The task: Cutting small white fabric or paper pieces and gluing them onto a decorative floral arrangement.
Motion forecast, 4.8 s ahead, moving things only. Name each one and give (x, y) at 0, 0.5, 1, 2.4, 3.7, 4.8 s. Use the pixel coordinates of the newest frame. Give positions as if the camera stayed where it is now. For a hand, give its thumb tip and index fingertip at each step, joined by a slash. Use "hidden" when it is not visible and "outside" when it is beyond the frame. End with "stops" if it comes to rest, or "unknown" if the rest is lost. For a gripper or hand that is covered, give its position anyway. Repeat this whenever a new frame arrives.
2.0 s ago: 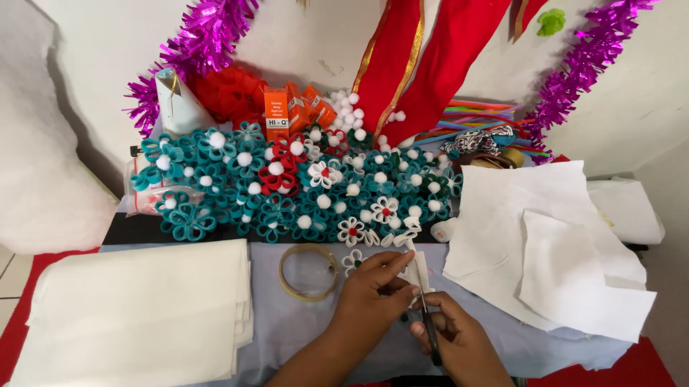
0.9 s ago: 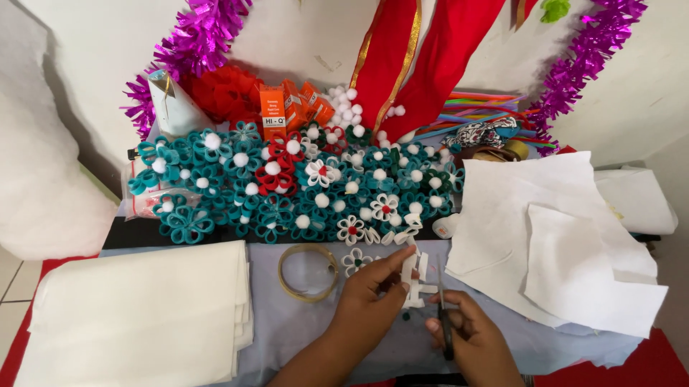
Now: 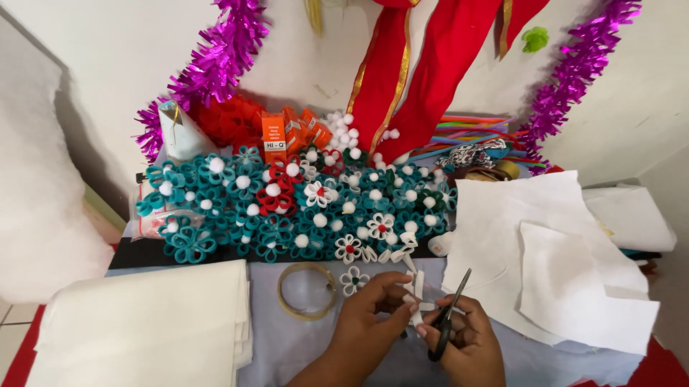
black-handled scissors: (449, 314) (440, 317) (425, 348) (421, 342) (426, 339) (429, 338)
small white felt strip: (413, 305) (413, 300) (407, 291) (407, 293) (411, 297) (414, 297)
left hand: (413, 302)/(411, 280) (412, 308)/(417, 283) (406, 303)/(407, 276) (409, 307)/(407, 271) (414, 316)/(414, 272) (415, 316)/(413, 270)
right hand: (418, 322)/(436, 307) (414, 332)/(428, 308) (407, 369)/(414, 354) (405, 364)/(413, 351) (407, 351)/(410, 336) (410, 351)/(412, 332)

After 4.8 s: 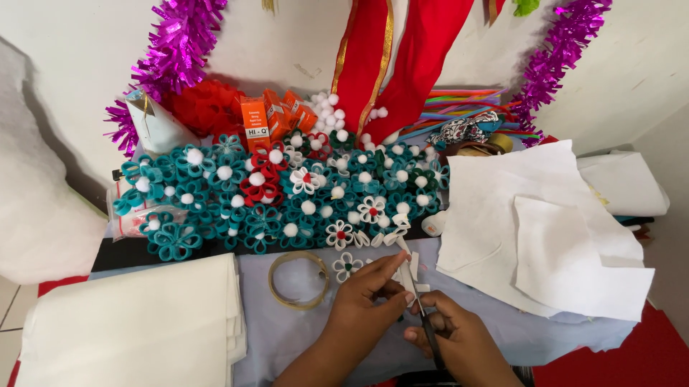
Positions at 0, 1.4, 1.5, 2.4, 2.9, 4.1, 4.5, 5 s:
black-handled scissors: (424, 317) (484, 311) (478, 312) (468, 287) (457, 308) (414, 320) (452, 245) (404, 255)
roll of yellowish tape: (299, 279) (299, 279) (299, 279) (299, 279) (299, 279) (306, 301) (311, 306) (339, 313)
small white felt strip: (406, 277) (402, 274) (399, 272) (406, 267) (427, 289) hidden hidden hidden
left hand: (408, 296)/(404, 251) (408, 293)/(380, 232) (404, 287)/(381, 230) (408, 280)/(395, 242) (429, 297)/(421, 300) (322, 326)/(319, 304) (332, 323)/(323, 298) (364, 331)/(355, 314)
right hand: (405, 331)/(407, 311) (498, 287)/(475, 326) (492, 296)/(445, 285) (445, 310)/(459, 269) (445, 335)/(453, 285) (418, 328)/(406, 300) (435, 262)/(436, 227) (386, 262)/(390, 229)

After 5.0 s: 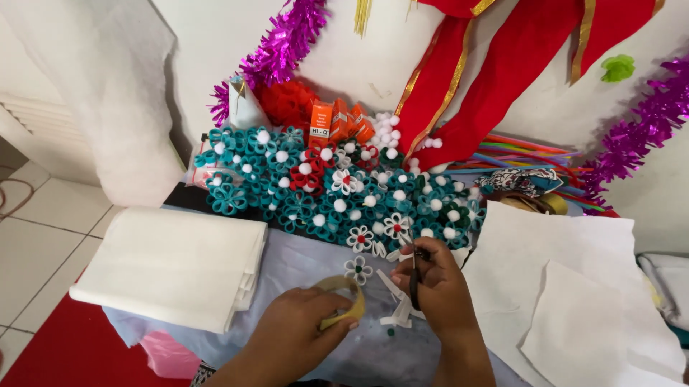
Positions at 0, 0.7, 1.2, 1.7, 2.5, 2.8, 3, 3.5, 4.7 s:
black-handled scissors: (415, 274) (375, 279) (384, 285) (386, 295) (400, 295) (403, 285) (397, 281) (390, 283) (373, 326)
roll of yellowish tape: (337, 302) (328, 283) (335, 292) (345, 302) (352, 336) (351, 347) (350, 350) (347, 346) (318, 331)
left hand: (354, 325)/(351, 308) (357, 302)/(346, 291) (345, 313)/(355, 286) (351, 307)/(347, 266) (369, 364)/(360, 309) (375, 345)/(370, 280) (375, 338)/(374, 291) (366, 337)/(370, 290) (337, 329)/(351, 281)
right hand: (395, 275)/(409, 246) (370, 286)/(371, 259) (369, 286)/(386, 264) (368, 301)/(388, 270) (382, 303)/(398, 267) (384, 291)/(402, 256) (379, 290)/(397, 252) (374, 289)/(391, 255) (355, 353)/(359, 329)

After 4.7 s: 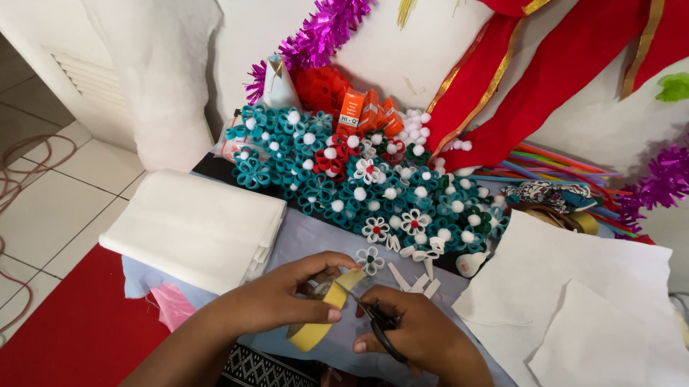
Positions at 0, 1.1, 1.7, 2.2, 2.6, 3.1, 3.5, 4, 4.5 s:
black-handled scissors: (374, 317) (402, 300) (397, 316) (429, 304) (467, 278) (510, 283) (512, 285) (509, 284) (483, 280)
roll of yellowish tape: (319, 314) (315, 255) (306, 241) stops
small piece of yellowish tape: (351, 277) (379, 261) (373, 278) (422, 217) (422, 221) (465, 242) (465, 251) (464, 254) (442, 265)
left hand: (338, 313)/(358, 269) (327, 279)/(347, 216) (369, 264)/(375, 268) (416, 204)/(417, 217) (416, 209)/(416, 221) (424, 248)/(460, 229) (425, 259)/(459, 238) (423, 255)/(463, 239) (434, 266)/(440, 247)
right hand: (353, 340)/(360, 319) (380, 316)/(384, 298) (373, 337)/(375, 316) (405, 299)/(403, 280) (433, 269)/(448, 260) (477, 260)/(504, 260) (479, 261)/(507, 263) (476, 260)/(502, 264) (454, 263)/(475, 263)

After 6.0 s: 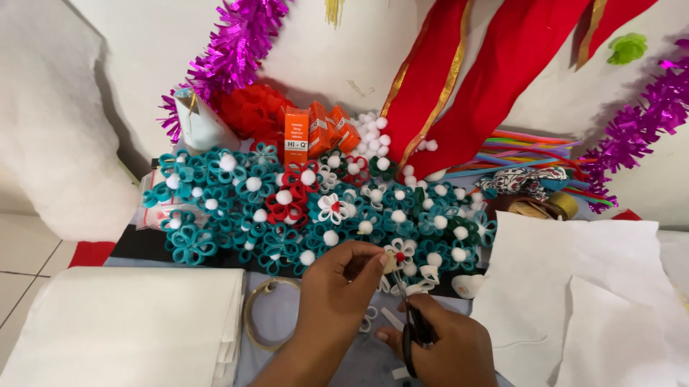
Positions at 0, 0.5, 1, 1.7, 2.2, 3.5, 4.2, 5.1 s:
left hand: (382, 255)/(388, 260) (394, 263)/(399, 258) (397, 266)/(404, 265) (385, 260)/(387, 248) (389, 263)/(393, 253) (392, 266)/(398, 255) (390, 266)/(397, 254) (387, 258)/(389, 278)

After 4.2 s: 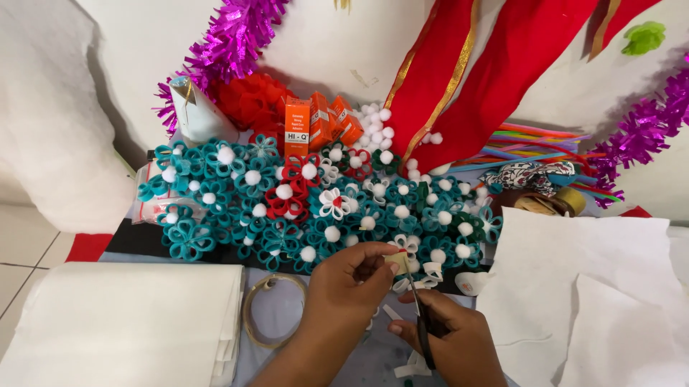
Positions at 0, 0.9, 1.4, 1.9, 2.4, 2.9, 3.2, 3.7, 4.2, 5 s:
black-handled scissors: (420, 314) (416, 318) (415, 318) (415, 319) (417, 321) (416, 315) (417, 317) (415, 315) (414, 321) (422, 341)
small piece of yellowish tape: (397, 263) (397, 268) (391, 266) (391, 270) (395, 277) (398, 279) (398, 279) (396, 277) (384, 230) (379, 231)
left hand: (394, 264)/(401, 252) (391, 256)/(393, 276) (385, 251)/(392, 267) (388, 253)/(394, 263) (391, 257)/(398, 269) (394, 258)/(400, 273) (394, 258)/(401, 271) (395, 259)/(401, 272) (388, 258)/(382, 219) (382, 256)/(373, 221)
right hand: (391, 324)/(402, 308) (390, 328)/(396, 309) (388, 331)/(399, 310) (387, 332)/(396, 313) (390, 334)/(398, 313) (391, 329)/(401, 309) (391, 330)/(398, 311) (390, 327)/(400, 311) (389, 333)/(393, 318) (393, 351)/(395, 333)

